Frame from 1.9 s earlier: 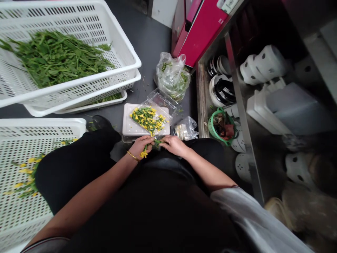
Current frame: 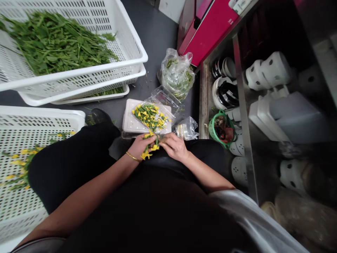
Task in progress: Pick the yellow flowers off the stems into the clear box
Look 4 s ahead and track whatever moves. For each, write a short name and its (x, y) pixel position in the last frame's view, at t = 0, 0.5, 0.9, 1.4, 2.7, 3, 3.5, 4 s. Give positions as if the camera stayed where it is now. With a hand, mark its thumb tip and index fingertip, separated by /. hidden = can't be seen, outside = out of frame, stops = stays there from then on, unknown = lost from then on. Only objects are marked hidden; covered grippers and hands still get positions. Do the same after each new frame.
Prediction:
bunch of yellow flowers with green stems: (150, 148) (149, 148) (150, 148) (145, 150) (148, 146) (148, 152) (146, 154) (147, 148)
left hand: (158, 138)/(155, 140) (161, 140)/(161, 141) (161, 137)/(160, 139) (155, 142)/(155, 143) (160, 139)/(155, 140) (163, 150)/(158, 150) (158, 151)/(161, 153) (162, 142)/(160, 141)
right hand: (161, 144)/(160, 143) (157, 127)/(158, 125) (166, 130)/(168, 130) (172, 151)/(169, 152) (159, 135)/(160, 136) (162, 139)/(162, 145) (175, 148)/(174, 144) (162, 116)/(163, 115)

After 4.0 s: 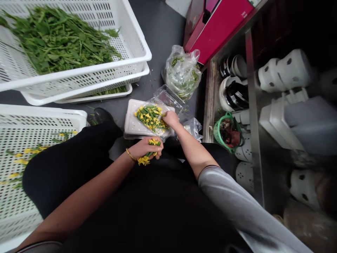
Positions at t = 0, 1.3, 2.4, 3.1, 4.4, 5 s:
left hand: (163, 149)/(161, 148) (164, 156)/(164, 157) (160, 150)/(164, 146) (161, 149)/(160, 144) (161, 144)/(159, 143) (160, 137)/(157, 137)
right hand: (165, 118)/(165, 117) (165, 154)/(169, 153) (167, 127)/(169, 127) (164, 158)/(166, 159) (167, 124)/(167, 122) (164, 136)/(165, 136)

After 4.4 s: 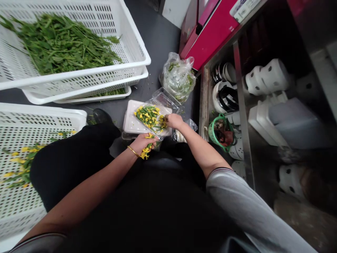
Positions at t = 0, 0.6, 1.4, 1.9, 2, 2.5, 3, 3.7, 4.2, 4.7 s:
bunch of yellow flowers with green stems: (147, 148) (148, 145) (148, 146) (148, 152) (148, 154) (149, 150) (146, 144) (146, 143) (148, 147) (142, 142)
left hand: (160, 140)/(157, 139) (158, 133)/(155, 134) (159, 136)/(155, 134) (161, 145)/(157, 145) (161, 147)/(157, 148) (161, 144)/(161, 144) (156, 132)/(153, 133) (155, 131)/(151, 132) (158, 137)/(155, 137) (146, 133)/(149, 131)
right hand: (164, 123)/(164, 121) (162, 133)/(163, 133) (159, 137)/(160, 136) (157, 156)/(158, 156) (160, 162)/(160, 160) (151, 130)/(153, 130) (161, 128)/(164, 130) (168, 126)/(169, 125) (162, 142)/(162, 143) (166, 144)/(166, 142)

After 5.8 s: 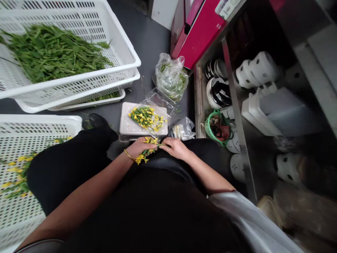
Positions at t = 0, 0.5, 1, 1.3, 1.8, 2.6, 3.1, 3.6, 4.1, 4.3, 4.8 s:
bunch of yellow flowers with green stems: (145, 151) (138, 149) (137, 141) (137, 141) (135, 140) (137, 140) (137, 139) (137, 141) (130, 140) (42, 142) hidden
left hand: (158, 147)/(156, 146) (146, 142)/(148, 140) (144, 133)/(147, 127) (145, 130)/(146, 127) (143, 130)/(143, 127) (146, 128)/(144, 129) (149, 129)/(145, 129) (148, 130)/(146, 130) (140, 127)/(138, 127) (56, 125)/(51, 119) (14, 144)/outside
right hand: (160, 147)/(163, 149) (161, 150)/(166, 152) (154, 127)/(155, 127) (162, 131)/(163, 132) (161, 134)/(161, 135) (160, 123)/(161, 123) (159, 127)/(158, 126) (158, 122)/(159, 120) (155, 130)/(154, 125) (161, 123)/(161, 122) (154, 120)/(156, 122)

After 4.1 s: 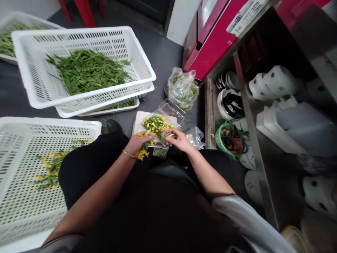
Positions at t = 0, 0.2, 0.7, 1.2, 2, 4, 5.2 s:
bunch of yellow flowers with green stems: (143, 147) (75, 145) hidden hidden hidden hidden hidden
small bunch of yellow flowers with green stems: hidden hidden hidden (158, 136) (140, 135) (152, 129) (153, 149)
left hand: (153, 136)/(150, 135) (87, 131)/(83, 126) (54, 145)/(43, 146) (164, 134)/(161, 134) (147, 127)/(146, 128) (159, 127)/(159, 125) (158, 146)/(158, 148)
right hand: (165, 139)/(165, 134) (171, 132)/(171, 131) (164, 129)/(166, 131) (162, 138)/(163, 141) (157, 127)/(159, 127) unknown

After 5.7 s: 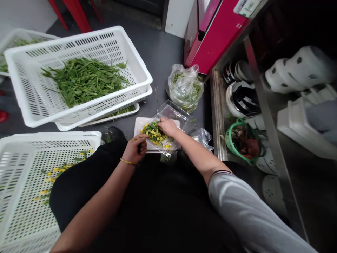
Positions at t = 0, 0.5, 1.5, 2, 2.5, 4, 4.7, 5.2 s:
small bunch of yellow flowers with green stems: (140, 146) (147, 146) (142, 148) (144, 151) (158, 163) (152, 152) (145, 152) (151, 148)
left hand: (148, 139)/(148, 137) (159, 147)/(156, 147) (151, 142)/(149, 140) (151, 145)/(151, 143) (165, 163)/(161, 164) (160, 149)/(157, 147) (153, 145)/(152, 145) (160, 148)/(159, 143)
right hand: (160, 126)/(160, 126) (159, 149)/(160, 151) (156, 140)/(158, 142) (158, 130)/(162, 131) (164, 159)/(167, 161) (156, 145)/(160, 146) (163, 129)/(162, 128) (167, 134)/(170, 136)

